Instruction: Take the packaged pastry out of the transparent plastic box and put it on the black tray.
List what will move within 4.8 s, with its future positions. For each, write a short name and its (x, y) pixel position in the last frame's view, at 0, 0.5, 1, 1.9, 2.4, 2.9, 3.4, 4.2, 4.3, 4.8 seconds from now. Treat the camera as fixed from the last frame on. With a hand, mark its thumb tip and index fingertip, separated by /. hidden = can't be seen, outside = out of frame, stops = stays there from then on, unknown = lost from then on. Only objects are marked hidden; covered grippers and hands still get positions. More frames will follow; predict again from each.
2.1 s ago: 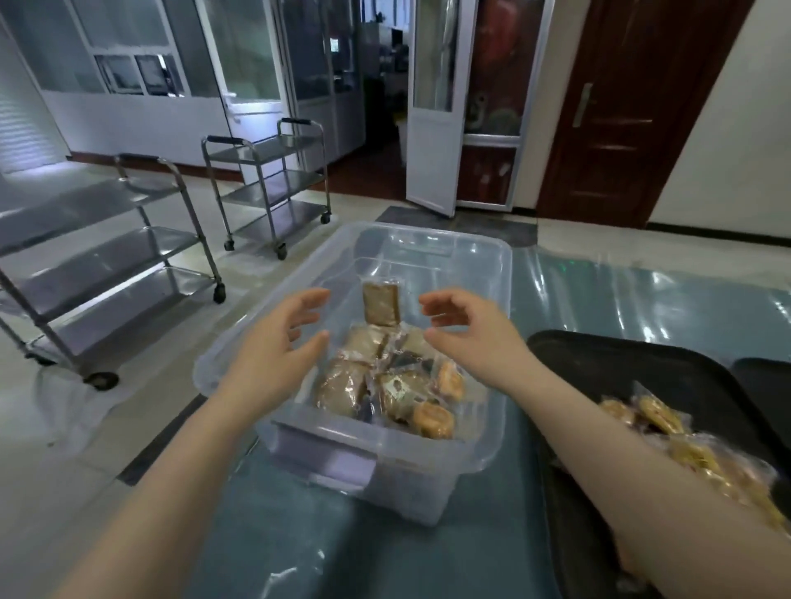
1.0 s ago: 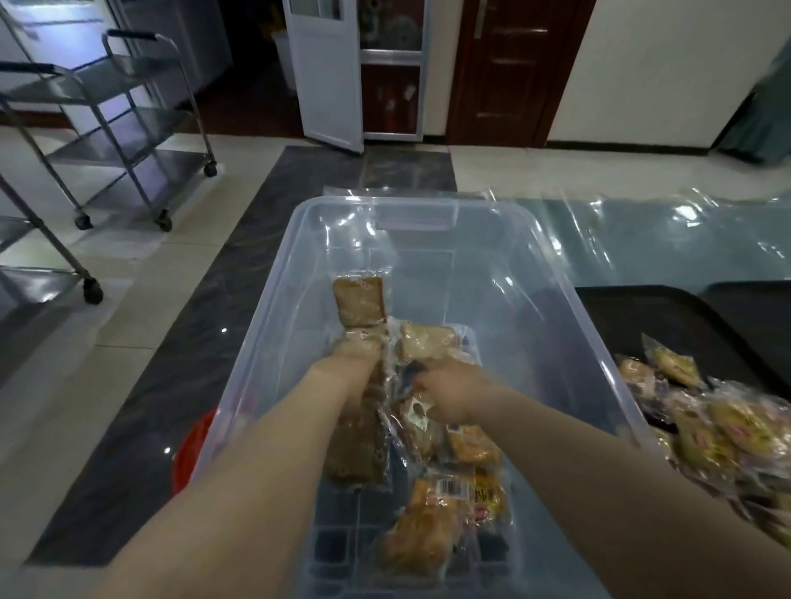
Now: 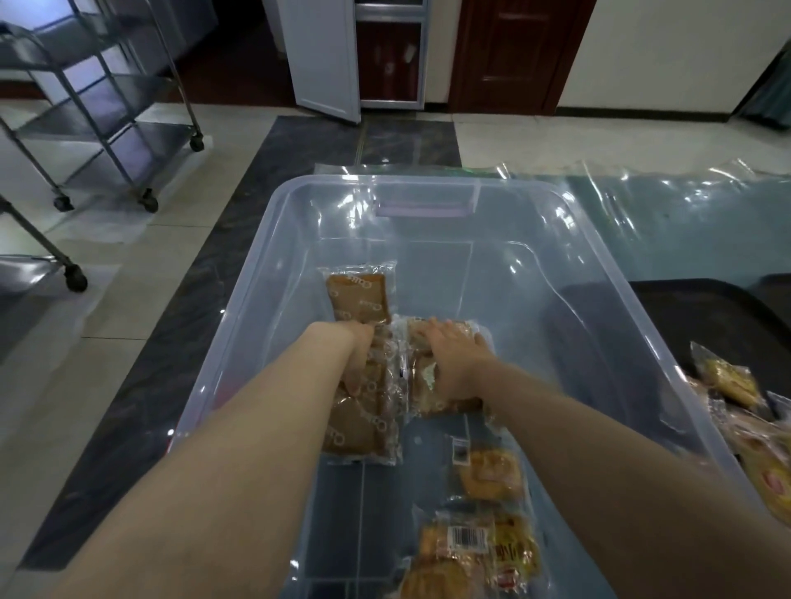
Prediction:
bunch of brown pastry packets: (363, 405) (365, 418) (369, 404) (400, 388) (60, 430) (76, 356) (163, 285) (382, 302) (635, 346) hidden
bunch of brown pastry packets: (441, 374) (447, 392) (452, 371) (623, 396) (425, 408) (373, 419) (386, 329) (587, 290) (711, 304) outside
brown pastry packet: (358, 296) (358, 296) (358, 296) (358, 296) (358, 296) (358, 296) (359, 303) (584, 213) (734, 202) outside
left hand: (352, 397)/(368, 327) (367, 414)/(367, 340) (375, 397)/(361, 343) (381, 395)/(379, 303) (101, 446)/outside (55, 410)/outside (152, 330)/(9, 242) unknown
right hand: (439, 386)/(422, 322) (442, 405)/(441, 348) (449, 375)/(463, 336) (612, 401)/(658, 336) (400, 413)/(435, 386) (343, 426)/(371, 394) (401, 339)/(378, 308) (579, 357)/(632, 271) (691, 379)/(781, 287) outside

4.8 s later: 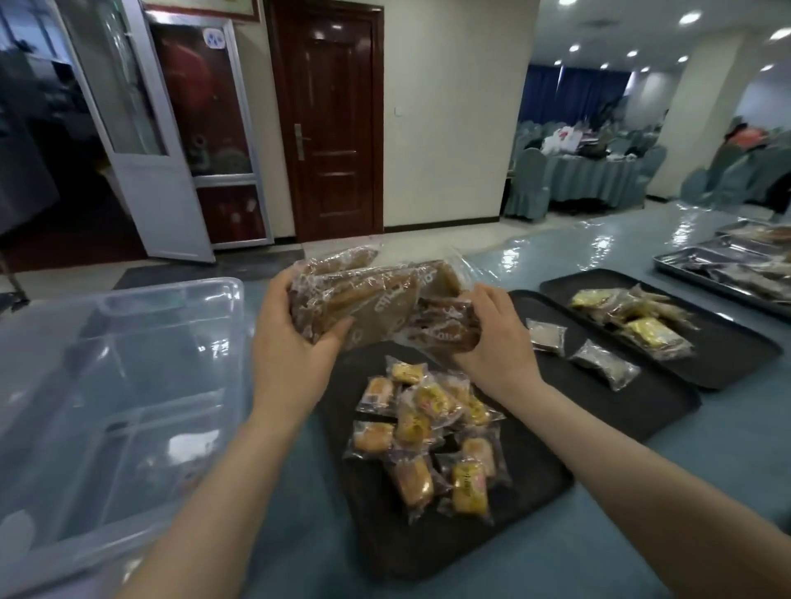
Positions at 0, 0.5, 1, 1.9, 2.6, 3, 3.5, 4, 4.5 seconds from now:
bunch of brown pastry packets: (352, 298) (542, 332) (572, 335) (568, 378) (568, 378) hidden hidden hidden hidden
bunch of brown pastry packets: (442, 316) (571, 349) (599, 341) (600, 354) (600, 354) hidden hidden hidden hidden
brown pastry packet: (435, 279) (575, 319) hidden hidden hidden hidden hidden hidden hidden
left hand: (351, 319)/(316, 266) (543, 354)/(529, 311) (566, 349)/(556, 320) (580, 367)/(556, 334) (385, 426)/(362, 364) (155, 462)/(128, 401) outside outside outside/(0, 407)
right hand: (435, 341)/(454, 301) (575, 371)/(583, 333) (620, 355)/(613, 324) (583, 355)/(568, 339) (405, 414)/(391, 369) (254, 399)/(236, 357) (110, 461)/(92, 410) (170, 568)/(133, 505) (190, 541)/(164, 500)

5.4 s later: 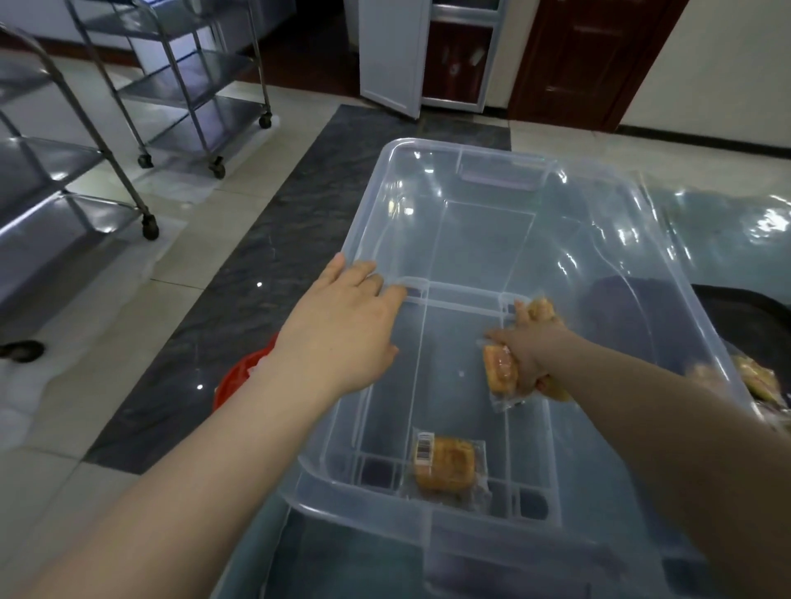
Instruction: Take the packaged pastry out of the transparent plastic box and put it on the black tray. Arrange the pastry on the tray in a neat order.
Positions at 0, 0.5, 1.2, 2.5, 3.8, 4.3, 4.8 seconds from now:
bunch of wrapped yellow buns: (517, 364) (511, 353) (558, 307) outside outside outside outside
wrapped yellow bun: (445, 464) (445, 464) (450, 474) (717, 282) outside outside outside
left hand: (405, 335)/(411, 271) (402, 343)/(411, 281) (439, 462)/(524, 452) (701, 298)/outside outside outside outside/(777, 390)
right hand: (513, 383)/(489, 329) (521, 356)/(494, 336) (577, 298)/(553, 261) outside outside outside outside

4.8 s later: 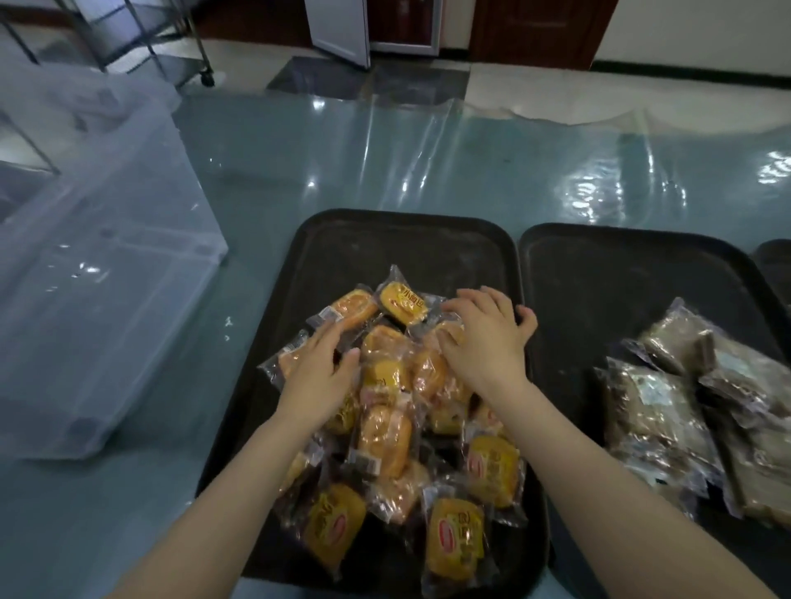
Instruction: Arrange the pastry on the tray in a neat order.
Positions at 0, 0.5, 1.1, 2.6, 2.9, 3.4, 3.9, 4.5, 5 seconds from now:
wrapped yellow bun: (349, 309) (353, 286) (354, 250) (339, 233) stops
wrapped yellow bun: (402, 301) (412, 264) (418, 242) (397, 240) stops
wrapped yellow bun: (445, 333) (445, 333) (445, 333) (445, 333) (445, 333) (457, 310) (447, 311) (463, 249) (463, 247)
wrapped yellow bun: (386, 342) (386, 342) (386, 342) (386, 342) (386, 342) (386, 342) (386, 342) (387, 334) (361, 294)
left hand: (359, 346)/(353, 309) (350, 291)/(338, 265) (347, 243)/(345, 214) (369, 260)/(353, 225) (364, 283)/(357, 256) (364, 347)/(355, 313) (360, 361)/(351, 327) (427, 362)/(403, 327) (391, 297)/(367, 281)
right hand: (443, 326)/(442, 302) (418, 279)/(402, 243) (395, 259)/(401, 229) (398, 272)/(391, 257) (422, 269)/(413, 263) (462, 321)/(471, 300) (453, 344)/(429, 320) (449, 291)/(446, 261) (437, 290)/(444, 250)

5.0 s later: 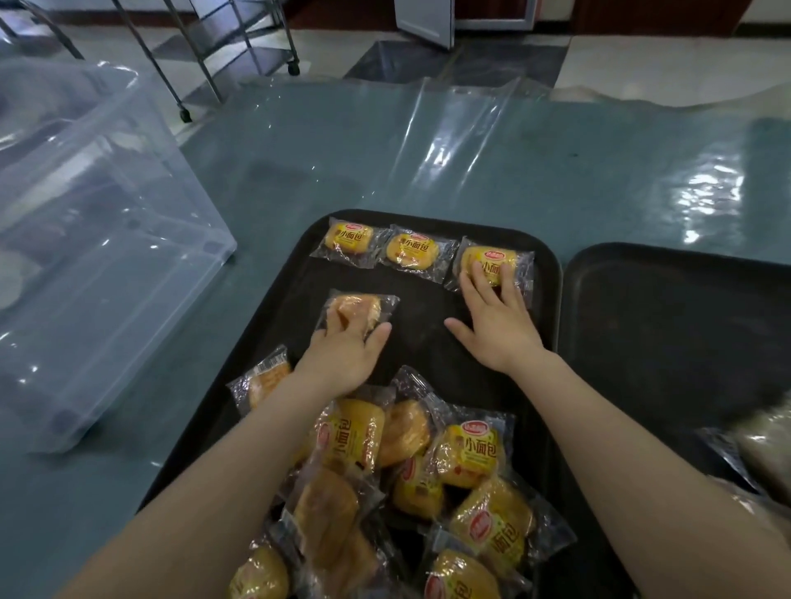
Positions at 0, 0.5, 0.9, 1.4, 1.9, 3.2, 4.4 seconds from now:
wrapped yellow bun: (356, 312) (349, 310) (336, 318) (334, 319) (309, 298) (322, 283) (321, 287)
wrapped yellow bun: (350, 432) (350, 432) (350, 432) (374, 385) (399, 345) (400, 296) (406, 294)
wrapped yellow bun: (403, 430) (403, 430) (403, 430) (403, 430) (403, 430) (403, 430) (439, 392)
wrapped yellow bun: (303, 435) (303, 435) (303, 435) (303, 435) (303, 435) (303, 435) (294, 386)
left hand: (384, 323)/(366, 298) (356, 336)/(351, 307) (323, 359)/(320, 311) (304, 318)/(317, 299) (277, 289)/(287, 296) (334, 327)/(345, 280) (288, 415)/(291, 356)
right hand: (447, 318)/(465, 267) (453, 357)/(450, 323) (406, 378)/(405, 354) (382, 366)/(410, 369) (406, 343)/(425, 336) (378, 327)/(385, 279) (451, 378)/(445, 363)

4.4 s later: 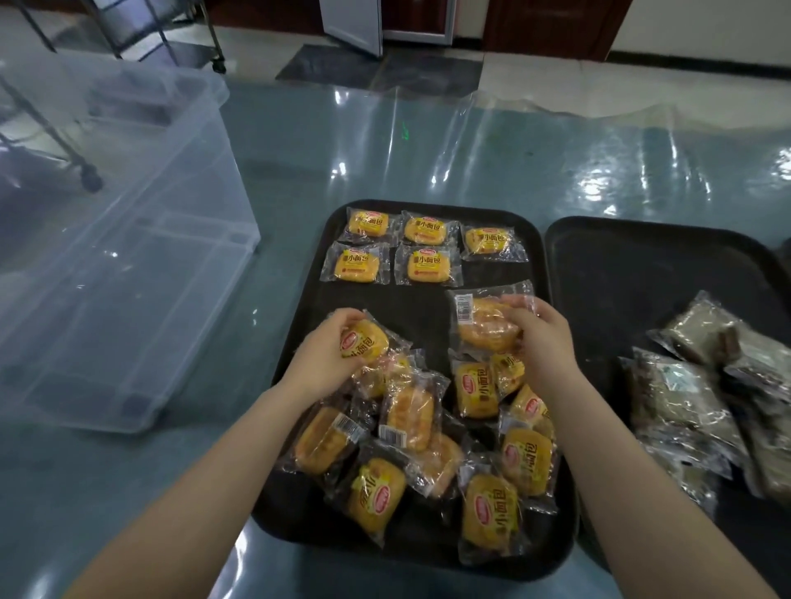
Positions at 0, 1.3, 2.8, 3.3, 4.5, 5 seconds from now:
wrapped yellow bun: (410, 414) (410, 414) (410, 414) (410, 414) (413, 412) (397, 372)
wrapped yellow bun: (489, 324) (512, 296) (484, 276) (488, 272) (500, 274) (500, 274)
wrapped yellow bun: (363, 341) (386, 318) (422, 319) (426, 308) (424, 300) (424, 300)
wrapped yellow bun: (506, 372) (506, 372) (506, 372) (506, 372) (512, 335) (506, 319)
left hand: (368, 361)/(364, 314) (390, 342)/(382, 303) (459, 282)/(450, 244) (444, 301)/(433, 260) (419, 409)/(421, 367) (396, 370)/(391, 333)
right hand: (503, 309)/(498, 298) (499, 327)/(499, 297) (472, 259)/(480, 227) (480, 273)/(479, 245) (497, 340)/(507, 304) (476, 347)/(474, 311)

